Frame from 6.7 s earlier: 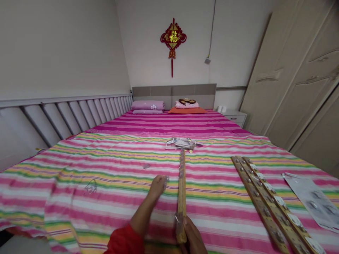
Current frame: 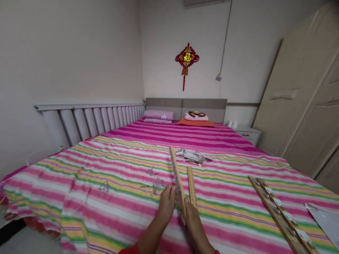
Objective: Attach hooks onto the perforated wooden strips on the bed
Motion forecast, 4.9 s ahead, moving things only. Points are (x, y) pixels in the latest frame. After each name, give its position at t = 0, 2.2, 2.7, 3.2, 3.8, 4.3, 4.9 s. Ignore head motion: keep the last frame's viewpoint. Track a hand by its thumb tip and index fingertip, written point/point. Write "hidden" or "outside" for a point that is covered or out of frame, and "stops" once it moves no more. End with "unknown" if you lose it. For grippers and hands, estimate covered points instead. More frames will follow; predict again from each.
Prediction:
perforated wooden strip: (177, 180) hidden hidden (207, 206) stops
perforated wooden strip: (272, 210) (272, 210) (272, 210) (272, 210) (285, 227) (274, 223) (188, 175)
left hand: (175, 185)/(175, 194) (156, 160)/(159, 165) (151, 167)/(148, 165) (187, 202)/(185, 200) (187, 206)/(184, 205) (189, 205)/(185, 205) (186, 190)/(188, 196)

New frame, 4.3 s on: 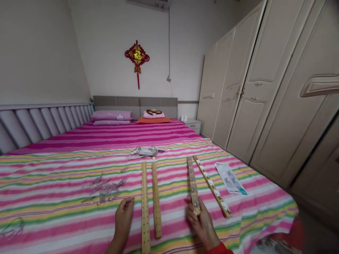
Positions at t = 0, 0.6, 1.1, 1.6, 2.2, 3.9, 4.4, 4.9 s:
perforated wooden strip: (193, 184) (136, 172) (112, 182) (109, 184) (108, 190) (167, 195) (168, 191) (168, 191)
left hand: (136, 198)/(135, 201) (132, 186)/(137, 191) (88, 186)/(92, 193) (100, 172)/(106, 178) (78, 178)/(84, 183) (70, 193)/(68, 194) unknown
right hand: (197, 194)/(189, 199) (134, 192)/(131, 196) (115, 187)/(112, 204) (111, 200)/(111, 213) (111, 200)/(111, 220) (170, 209)/(169, 216) (240, 213)/(234, 220) (211, 193)/(206, 195)

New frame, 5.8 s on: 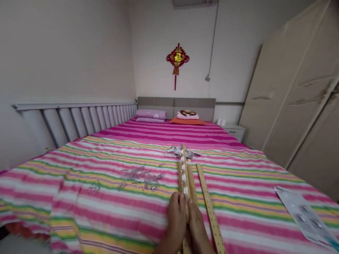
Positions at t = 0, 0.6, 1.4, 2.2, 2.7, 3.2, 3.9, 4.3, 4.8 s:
perforated wooden strip: (180, 183) (180, 183) (180, 183) (180, 183) (180, 183) (180, 183) (182, 203) stops
perforated wooden strip: (192, 189) (192, 189) (192, 189) (192, 189) (192, 189) (192, 189) (192, 189) (194, 202) (189, 200)
perforated wooden strip: (208, 202) (208, 202) (208, 202) (208, 202) (208, 202) (208, 202) (207, 205) (200, 206) (196, 204)
perforated wooden strip: (185, 176) (167, 175) (168, 178) hidden hidden hidden (216, 207) (208, 208) (204, 207)
left hand: (182, 193)/(185, 199) (159, 189)/(161, 196) (163, 171)/(166, 179) (156, 159)/(160, 164) (155, 158)/(159, 162) (168, 176)/(169, 171) (185, 221)/(181, 204) (186, 222)/(182, 205) (187, 219)/(183, 204)
right hand: (191, 201)/(182, 197) (172, 193)/(170, 213) (174, 205)/(170, 208) unknown

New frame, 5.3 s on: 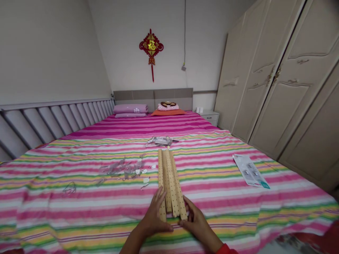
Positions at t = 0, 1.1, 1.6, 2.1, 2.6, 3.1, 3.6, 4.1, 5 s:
white adhesive hook: (146, 181) (146, 181) (146, 181) (146, 181) (146, 181) (146, 181) (146, 181) (160, 199) (183, 199)
left hand: (172, 230)/(167, 190) (170, 217)/(168, 194) (170, 229)/(162, 199) (104, 211)/(146, 215) (134, 186)/(141, 210) (144, 191)/(142, 186) (145, 185)/(146, 184) (159, 201)/(163, 204) (175, 221)/(177, 198)
right hand: (179, 223)/(181, 193) (175, 215)/(175, 191) (181, 220)/(183, 201) (247, 210)/(211, 225) (199, 182)/(198, 208) (180, 190)/(187, 213) (167, 195)/(174, 211) (167, 200)/(161, 200) (185, 203)/(185, 206)

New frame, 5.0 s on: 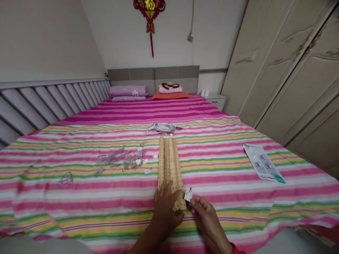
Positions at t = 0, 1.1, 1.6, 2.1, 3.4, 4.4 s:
perforated wooden strip: (161, 173) (158, 172) (159, 156) (155, 155) (153, 176) (153, 176)
perforated wooden strip: (167, 170) (164, 171) (164, 156) (160, 155) (160, 174) (160, 174)
perforated wooden strip: (173, 171) (169, 172) (170, 173) (165, 171) stops
white adhesive hook: (189, 195) (191, 197) (189, 197) (188, 195) (183, 205) (185, 197)
left hand: (179, 214)/(181, 191) (169, 212)/(173, 189) (173, 173)/(170, 161) (168, 169)/(167, 162) (179, 207)/(184, 206) (173, 200)/(177, 196)
right hand: (191, 199)/(190, 201) (194, 200)/(192, 203) (192, 200)/(190, 204) (190, 198)/(190, 201) (188, 201)/(189, 209) (187, 193)/(188, 197)

